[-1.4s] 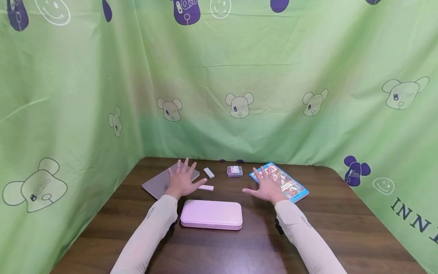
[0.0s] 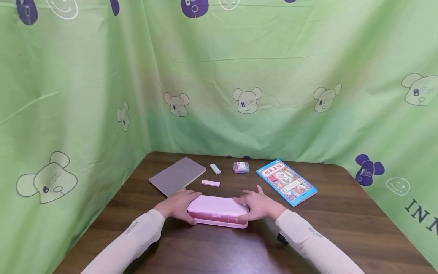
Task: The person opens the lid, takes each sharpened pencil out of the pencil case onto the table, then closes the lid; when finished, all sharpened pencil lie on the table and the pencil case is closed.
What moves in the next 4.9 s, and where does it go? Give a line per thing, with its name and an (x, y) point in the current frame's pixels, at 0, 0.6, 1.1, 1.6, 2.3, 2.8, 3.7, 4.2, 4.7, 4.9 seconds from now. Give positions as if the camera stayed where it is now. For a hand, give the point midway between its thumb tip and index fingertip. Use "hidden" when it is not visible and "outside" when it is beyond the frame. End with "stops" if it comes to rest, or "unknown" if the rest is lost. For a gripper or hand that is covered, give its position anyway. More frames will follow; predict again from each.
pink pencil case: (218, 211) (219, 206) (219, 202) (220, 202) stops
pale yellow pencil: hidden hidden hidden hidden hidden hidden (259, 196) (276, 206) stops
right hand: (238, 211) (245, 191) (245, 177) (246, 177) (239, 211) (240, 208) (282, 202) (302, 210) (299, 214) (298, 212)

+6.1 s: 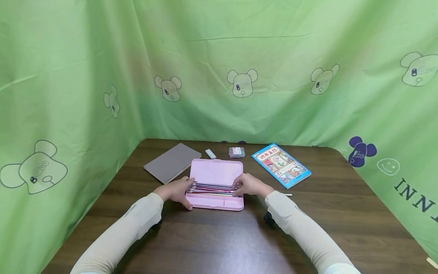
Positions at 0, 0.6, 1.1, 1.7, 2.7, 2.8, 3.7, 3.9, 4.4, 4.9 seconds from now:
pink patterned pencil: hidden hidden (221, 187) (254, 187) (269, 193) (269, 193) (267, 196) stops
right hand: (236, 195) (236, 194) (246, 190) (277, 192) (294, 199) (293, 198) (292, 197) (283, 194) (256, 190) (240, 195)

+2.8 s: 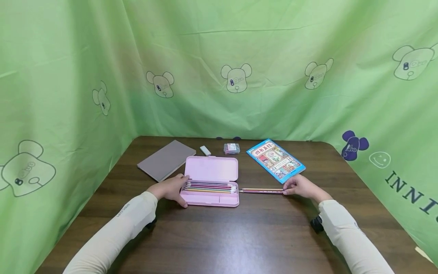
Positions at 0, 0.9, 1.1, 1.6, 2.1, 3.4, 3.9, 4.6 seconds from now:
right hand: (288, 194) (287, 193) (278, 190) (251, 186) (235, 192) (235, 193) (235, 192) (260, 182)

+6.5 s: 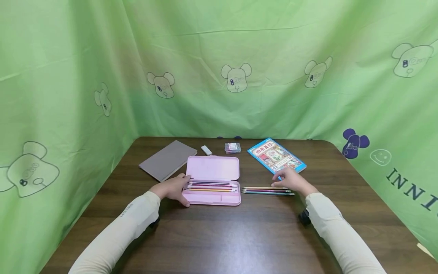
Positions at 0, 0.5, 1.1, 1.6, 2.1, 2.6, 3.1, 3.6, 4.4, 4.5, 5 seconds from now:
pink and white patterned pencil: hidden hidden hidden hidden (214, 184) (221, 183) (238, 182) (260, 183) (266, 193) stops
right hand: (277, 185) (254, 184) (236, 190) (236, 192) (238, 189) (247, 186) (265, 185) (287, 190) (294, 197) (292, 197) (289, 194)

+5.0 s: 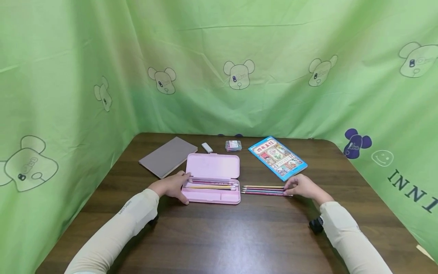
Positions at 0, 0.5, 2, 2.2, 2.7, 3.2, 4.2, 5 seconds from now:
orange-yellow pencil: (210, 186) (210, 186) (211, 188) (211, 186) (224, 180) (245, 177) (271, 196) (264, 197)
right hand: (289, 194) (282, 189) (236, 192) (236, 189) (250, 180) (273, 182) (300, 197) (292, 193)

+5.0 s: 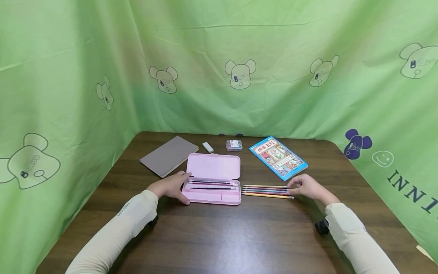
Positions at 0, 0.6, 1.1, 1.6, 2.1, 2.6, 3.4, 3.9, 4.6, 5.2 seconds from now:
black pencil: (211, 189) (211, 189) (211, 189) (213, 189) (228, 183) (253, 185) (268, 195) stops
right hand: (292, 193) (263, 185) (236, 190) (235, 191) (253, 185) (279, 189) (298, 200) (296, 201) (288, 193) (263, 187)

